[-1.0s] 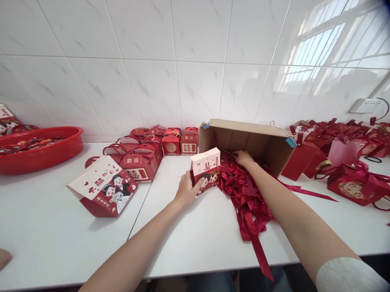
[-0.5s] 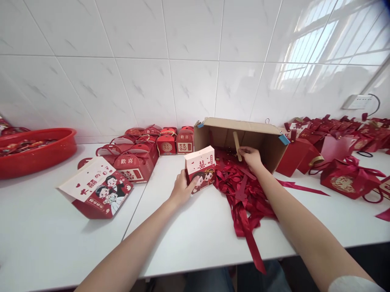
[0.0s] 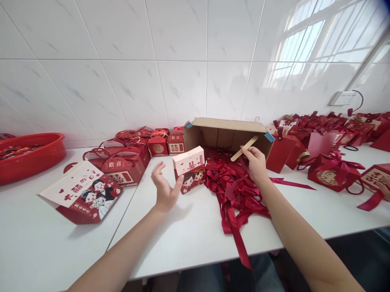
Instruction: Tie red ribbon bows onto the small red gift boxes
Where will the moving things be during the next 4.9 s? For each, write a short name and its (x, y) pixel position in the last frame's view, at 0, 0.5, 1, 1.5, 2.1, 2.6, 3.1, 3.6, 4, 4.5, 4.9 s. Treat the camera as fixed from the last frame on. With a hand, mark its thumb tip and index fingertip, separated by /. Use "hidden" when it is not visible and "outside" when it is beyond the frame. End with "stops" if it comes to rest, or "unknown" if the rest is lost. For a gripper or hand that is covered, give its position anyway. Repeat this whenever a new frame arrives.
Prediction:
gold handle strap: (244, 148) (213, 196) (206, 197) (204, 201) (206, 202) (211, 206) stops
red handle strap: hidden hidden hidden (225, 154) (231, 153) (205, 181) (203, 191) (203, 193) (203, 198) stops
left hand: (182, 178)/(166, 166) (202, 179)/(204, 180) (205, 180)/(206, 190) (206, 181)/(208, 189) (206, 182)/(208, 187) (202, 191)/(205, 180) (200, 190)/(205, 182) (200, 193)/(205, 192) (200, 196)/(203, 200) (200, 194)/(202, 199) (198, 193)/(200, 196)
right hand: (242, 149)/(242, 152) (211, 197)/(217, 200) (225, 155)/(224, 155) (228, 156)/(229, 154) (238, 154)/(239, 152) (214, 184)/(206, 187) (205, 192)/(206, 191) (204, 196)/(205, 196) (204, 201)/(204, 203) (204, 202)/(204, 202) (203, 196)/(202, 200)

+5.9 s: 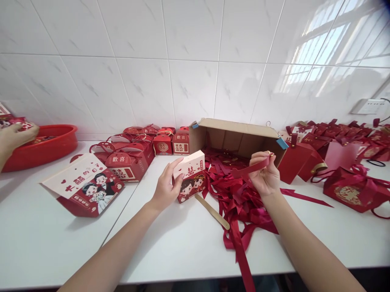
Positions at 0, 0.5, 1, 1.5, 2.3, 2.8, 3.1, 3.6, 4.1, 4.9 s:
red and cream gift box with cartoon couple in red: (191, 176) (191, 179) (203, 188) (202, 191) (197, 197) (196, 201) (199, 198) (211, 189) (201, 200) (198, 205)
red handle strap: (250, 169) (221, 180) (213, 193) (205, 204) (203, 202) (209, 202) (203, 199) (204, 177) (182, 213) (191, 208)
left hand: (183, 175)/(182, 160) (185, 172)/(181, 166) (191, 182)/(190, 177) (196, 188)/(194, 180) (198, 191)/(196, 190) (200, 196)/(198, 195) (212, 207)/(195, 182) (195, 182)/(188, 183) (184, 188)/(187, 190) (199, 202)/(206, 198)
right hand: (274, 155)/(269, 154) (234, 170)/(235, 167) (226, 185)/(230, 183) (215, 199)/(209, 203) (216, 189)/(207, 192) (215, 188)/(214, 189) (213, 187)/(218, 186) (225, 175)/(233, 175) (209, 211)/(214, 211) (209, 209)/(214, 207)

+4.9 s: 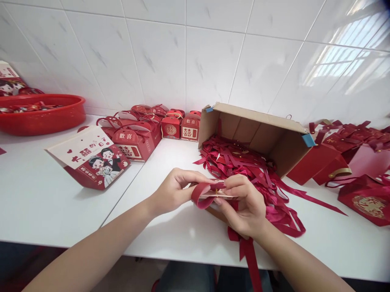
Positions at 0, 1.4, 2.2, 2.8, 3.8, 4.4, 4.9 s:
red and cream gift box with cartoon couple in red: (214, 195) (210, 196) (211, 193) (213, 191) (211, 178) (215, 179) (263, 179)
red handle strap: (200, 195) (206, 210) (202, 205) (199, 193) (218, 158) (220, 151) (283, 143)
left hand: (209, 191)/(218, 188) (209, 210)/(219, 205) (212, 207)/(219, 200) (212, 204)/(220, 200) (210, 181)/(204, 166) (210, 189)/(205, 161) (202, 181)/(203, 160)
right hand: (218, 200)/(226, 199) (220, 202)/(222, 200) (221, 202)/(220, 209) (220, 202)/(227, 212) (216, 157)/(220, 158) (223, 157)/(215, 147) (307, 138)/(283, 119)

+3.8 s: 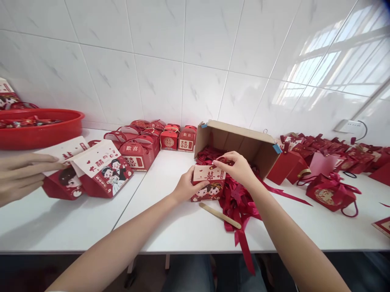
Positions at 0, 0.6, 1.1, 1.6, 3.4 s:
red and cream gift box with cartoon couple in red: (208, 182) (211, 183) (248, 179) (313, 198) (314, 183)
red handle strap: (213, 165) (214, 159) (261, 150) (324, 165) (324, 167)
right hand: (214, 161)/(216, 163) (219, 161)/(212, 154) (267, 145)/(254, 134) (330, 160)/(331, 151) (387, 227)/(378, 216)

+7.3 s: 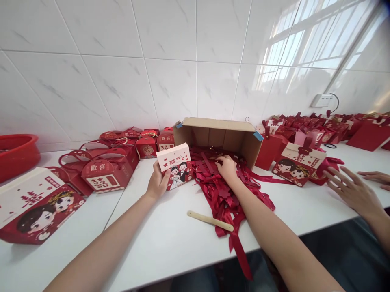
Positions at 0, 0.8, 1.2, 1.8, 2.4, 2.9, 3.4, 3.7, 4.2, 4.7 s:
red and cream gift box with bride in white: (175, 167) (176, 167) (176, 167) (176, 167) (176, 167) (176, 167) (176, 167) (176, 167) (176, 167) (180, 177)
red handle strap: hidden (204, 162) (201, 231) (191, 225) (179, 215) (183, 209) (175, 203) (173, 200) (174, 190) (175, 189)
left hand: (169, 169)/(163, 161) (173, 186)/(167, 181) (197, 197)/(203, 187) (196, 195)/(198, 192) (191, 191)/(190, 193) (189, 185)/(190, 185) (187, 184)/(187, 184) (188, 185)/(187, 185) (165, 168)/(147, 157) (172, 173)/(152, 149)
right hand: (217, 162)/(215, 160) (218, 165)/(214, 160) (208, 202)/(204, 199) (201, 200)/(197, 196) (193, 198)/(190, 192) (193, 189)/(188, 184) (191, 189)/(192, 184) (189, 189)/(191, 185) (194, 184)/(196, 180) (192, 184)/(193, 182)

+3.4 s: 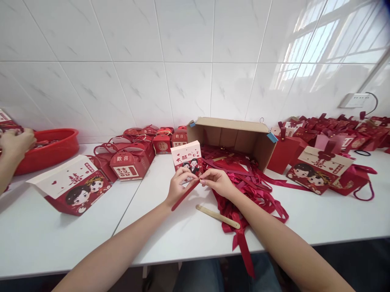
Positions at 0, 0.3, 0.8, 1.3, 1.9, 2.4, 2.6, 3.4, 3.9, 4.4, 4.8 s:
red and cream gift box with bride in white: (187, 161) (187, 161) (187, 161) (191, 171) (194, 176) (196, 182) (198, 183) (203, 183) (199, 186) stops
red handle strap: (186, 194) (184, 191) (185, 182) (186, 181) (194, 182) (198, 184) (199, 180) (198, 174) (183, 170) (192, 178) (192, 178)
left hand: (197, 178)/(197, 179) (198, 179)/(197, 179) (178, 162)/(162, 151) (184, 167)/(168, 144) (189, 168)/(189, 167) (190, 170)/(190, 170) (192, 172)/(191, 173) (198, 183)/(193, 166) (178, 162)/(174, 155) (188, 181)/(199, 174) (192, 179)/(200, 174)
right hand: (200, 183)/(201, 179) (199, 182)/(201, 179) (203, 179)/(205, 175) (202, 178)/(203, 177) (201, 178)/(201, 178) (202, 178)/(200, 179) (202, 177)/(200, 177) (207, 172)/(215, 169) (203, 180)/(212, 177) (201, 186)/(209, 184) (202, 185)/(209, 182)

